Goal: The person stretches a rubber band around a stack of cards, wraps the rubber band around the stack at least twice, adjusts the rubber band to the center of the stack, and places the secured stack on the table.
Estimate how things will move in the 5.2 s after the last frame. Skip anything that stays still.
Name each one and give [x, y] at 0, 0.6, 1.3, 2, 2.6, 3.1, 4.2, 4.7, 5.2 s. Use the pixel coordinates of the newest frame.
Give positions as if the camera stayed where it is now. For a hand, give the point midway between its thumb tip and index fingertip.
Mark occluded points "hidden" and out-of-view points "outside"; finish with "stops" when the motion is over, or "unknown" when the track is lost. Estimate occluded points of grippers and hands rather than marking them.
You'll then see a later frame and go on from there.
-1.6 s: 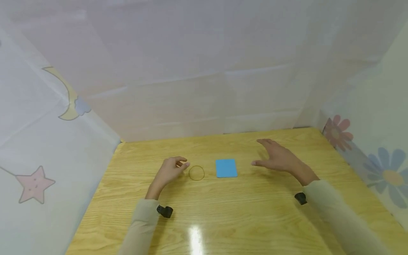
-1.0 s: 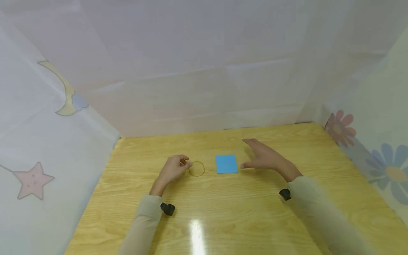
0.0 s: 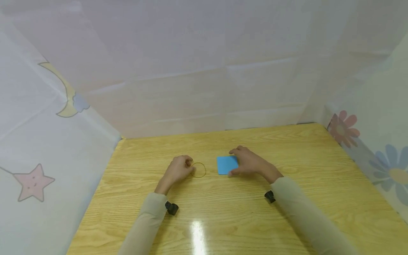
right hand: [233, 164] [230, 164] [228, 165] [229, 165] [230, 167] [231, 167] [230, 162] [238, 155] [244, 155]

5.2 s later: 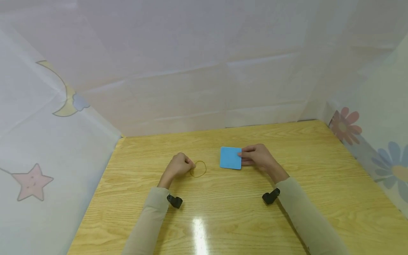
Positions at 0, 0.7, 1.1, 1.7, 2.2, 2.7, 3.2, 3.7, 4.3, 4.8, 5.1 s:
stack of blue square cards: [231, 158] [231, 157] [232, 157] [226, 161] [223, 162] [222, 161] [220, 159] [223, 152] [225, 149] [229, 146] [230, 145]
thin yellow rubber band: [198, 169] [199, 166] [199, 162] [201, 155] [204, 151] [210, 150] [213, 153] [215, 149] [217, 147] [224, 143] [226, 143]
left hand: [194, 169] [198, 162] [201, 157] [204, 149] [208, 146] [212, 145] [215, 149] [216, 155] [217, 160] [221, 168] [223, 171]
right hand: [244, 153] [245, 152] [245, 152] [240, 156] [236, 158] [236, 157] [235, 156] [236, 150] [240, 148] [245, 144] [245, 144]

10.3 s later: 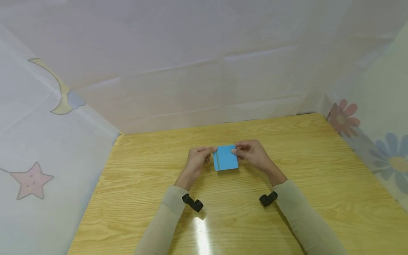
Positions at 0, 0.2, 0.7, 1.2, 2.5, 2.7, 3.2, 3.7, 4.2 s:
left hand: [221, 149] [220, 149] [218, 151] [218, 153] [221, 165] [222, 165] [224, 168] [229, 170] [225, 169]

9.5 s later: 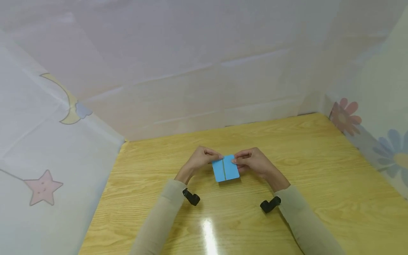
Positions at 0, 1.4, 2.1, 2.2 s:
stack of blue square cards: [226, 169] [227, 167] [231, 159] [231, 158]
thin yellow rubber band: [224, 169] [225, 168] [230, 159] [230, 158]
right hand: [238, 160] [238, 159] [244, 153] [245, 152]

